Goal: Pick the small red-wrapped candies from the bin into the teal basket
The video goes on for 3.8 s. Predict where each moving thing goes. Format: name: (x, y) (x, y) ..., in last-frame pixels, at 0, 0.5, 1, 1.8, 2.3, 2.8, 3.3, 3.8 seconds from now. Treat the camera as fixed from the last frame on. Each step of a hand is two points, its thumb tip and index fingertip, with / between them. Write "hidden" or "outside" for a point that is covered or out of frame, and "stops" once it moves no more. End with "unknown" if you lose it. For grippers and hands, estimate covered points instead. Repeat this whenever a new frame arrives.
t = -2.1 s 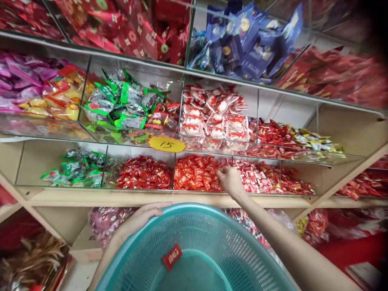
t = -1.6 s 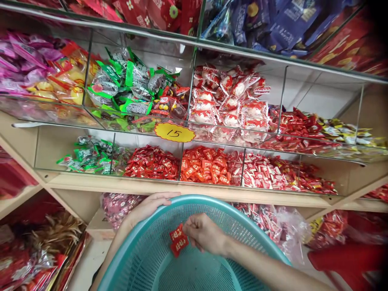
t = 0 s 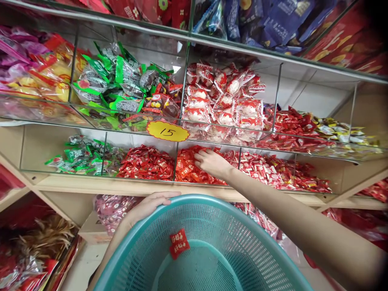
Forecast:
teal plastic basket: (199, 251) (198, 247) (193, 254) (193, 251) (197, 237) (197, 235) (198, 236) (194, 250)
small red-wrapped candy: hidden hidden (191, 204) (191, 238) (195, 242) stops
right hand: (200, 164)/(201, 165) (209, 160)/(210, 163) (201, 205)/(203, 210) (197, 234)/(200, 241) (209, 153)/(207, 150) (208, 153)/(208, 155) (208, 155)/(205, 157) (203, 205)/(202, 212)

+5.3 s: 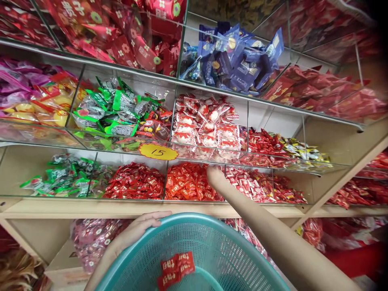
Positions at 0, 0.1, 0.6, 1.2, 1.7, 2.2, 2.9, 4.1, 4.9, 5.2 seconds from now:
teal plastic basket: (190, 260) (189, 260) (189, 267) (186, 272) (184, 270) (186, 265) (189, 261) (186, 273) (188, 266) (190, 264)
small red-wrapped candy: hidden hidden hidden (178, 248) (169, 257) (167, 263) stops
right hand: (209, 176)/(206, 173) (208, 176)/(207, 172) (209, 172)/(209, 173) (184, 243)/(186, 251) (175, 249)/(178, 254) (177, 230)/(184, 240) (201, 186)/(200, 189) (190, 244)/(195, 256) (190, 243)/(195, 251) (198, 194)/(200, 196)

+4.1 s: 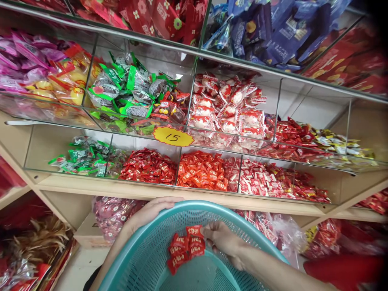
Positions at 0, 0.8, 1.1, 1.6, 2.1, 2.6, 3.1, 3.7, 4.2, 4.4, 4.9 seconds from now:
teal plastic basket: (197, 254) (199, 247) (201, 246) (199, 243) (200, 247) (199, 255) (199, 251) (201, 246) (201, 244) (201, 245) (203, 250)
small red-wrapped candy: hidden hidden hidden hidden hidden (190, 230) (184, 235) (188, 237) stops
right hand: (200, 228)/(205, 240) (201, 227)/(206, 235) (212, 182)/(214, 184) (201, 186)/(202, 182) (206, 172)/(207, 175) (203, 226)/(203, 233) (196, 236)/(201, 241) (196, 191)/(200, 197) (192, 173)/(193, 174) (192, 172)/(194, 174) (195, 169)/(195, 173)

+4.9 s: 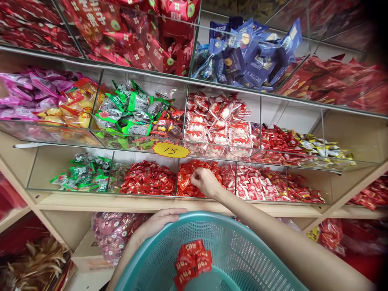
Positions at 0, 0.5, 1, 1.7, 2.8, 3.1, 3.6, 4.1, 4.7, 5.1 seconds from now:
teal plastic basket: (206, 259) (203, 265) (206, 269) (207, 268) (208, 262) (210, 268) (212, 275) (206, 275) (209, 269) (207, 264)
small red-wrapped candy: (195, 176) (201, 242) (196, 268) hidden (192, 274) (192, 274) (192, 274) (192, 274) hidden hidden
small red-wrapped candy: hidden hidden hidden hidden hidden hidden (222, 192) (203, 259) (193, 263) (192, 264)
right hand: (193, 178)/(194, 182) (209, 239)/(216, 245) (208, 265)/(213, 273) unknown

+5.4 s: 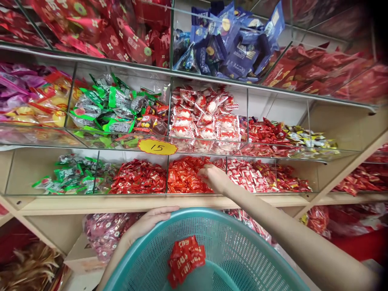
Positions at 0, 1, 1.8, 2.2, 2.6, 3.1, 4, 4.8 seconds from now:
teal plastic basket: (201, 258) (201, 260) (197, 267) (198, 264) (200, 260) (196, 260) (201, 267) (196, 265)
small red-wrapped candy: hidden (200, 175) (202, 270) stops
small red-wrapped candy: hidden hidden hidden hidden hidden hidden (202, 241) (200, 259)
right hand: (203, 178)/(199, 179) (199, 181)/(198, 175) (208, 274)/(204, 262) (207, 273)/(202, 258) (188, 185)/(192, 187) (186, 180)/(191, 181) (212, 239)/(215, 241) (209, 253)/(212, 257)

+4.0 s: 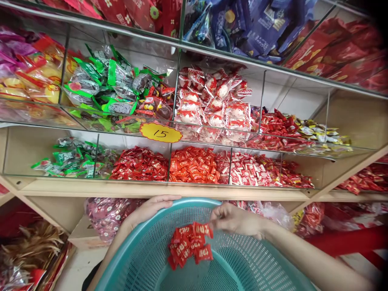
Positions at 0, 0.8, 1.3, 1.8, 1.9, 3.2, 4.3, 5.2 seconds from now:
teal plastic basket: (200, 252) (195, 250) (199, 245) (196, 242) (196, 242) (197, 253) (199, 242) (195, 238)
small red-wrapped candy: (203, 230) (198, 245) stops
right hand: (213, 228)/(216, 230) (208, 240)/(210, 244) (205, 174)/(204, 176) (193, 163)/(196, 166) (193, 164)/(195, 167) (204, 227)/(208, 233) (198, 168)/(205, 175) (201, 161)/(202, 163)

